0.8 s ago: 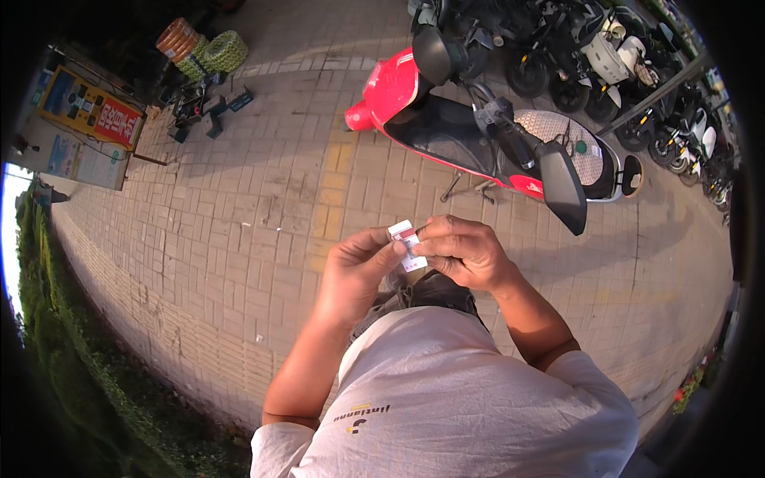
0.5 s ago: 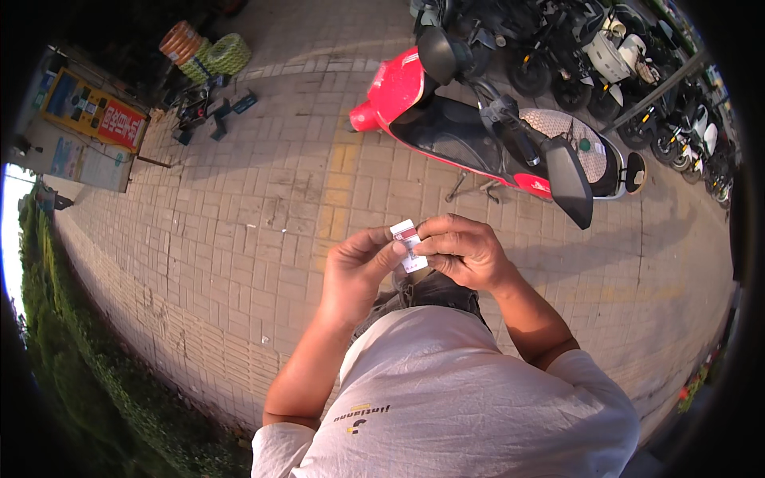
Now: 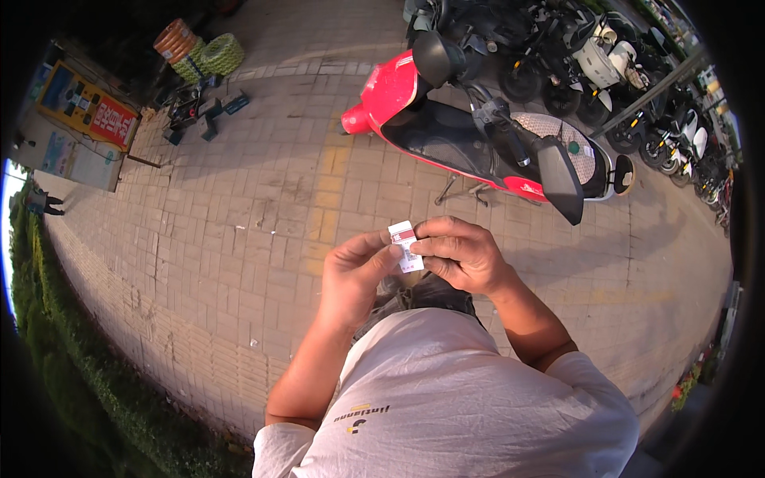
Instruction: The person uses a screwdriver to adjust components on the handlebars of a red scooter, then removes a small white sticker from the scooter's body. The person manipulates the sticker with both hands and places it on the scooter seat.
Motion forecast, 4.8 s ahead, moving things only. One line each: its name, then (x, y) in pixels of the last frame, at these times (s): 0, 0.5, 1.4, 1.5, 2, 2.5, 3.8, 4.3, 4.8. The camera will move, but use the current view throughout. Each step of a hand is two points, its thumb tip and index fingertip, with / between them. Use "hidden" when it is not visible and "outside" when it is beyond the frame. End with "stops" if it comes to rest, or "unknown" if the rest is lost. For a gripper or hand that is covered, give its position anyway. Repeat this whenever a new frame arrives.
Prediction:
small white and red sticker: (406, 246) (416, 247) (424, 231) (416, 230) (408, 228) (404, 239) (388, 237) stops
left hand: (394, 250)/(400, 234) (412, 263)/(410, 243) (426, 256)/(420, 243) (422, 251)/(414, 241) (407, 245)/(404, 223) (400, 251)/(400, 240) (375, 242)/(375, 248) stops
right hand: (420, 262)/(415, 249) (430, 261)/(430, 251) (435, 251)/(437, 242) (429, 245)/(432, 238) (420, 241)/(421, 237) (414, 253)/(413, 244) (394, 249)/(383, 240) (393, 245)/(383, 240) (389, 239)/(380, 235)

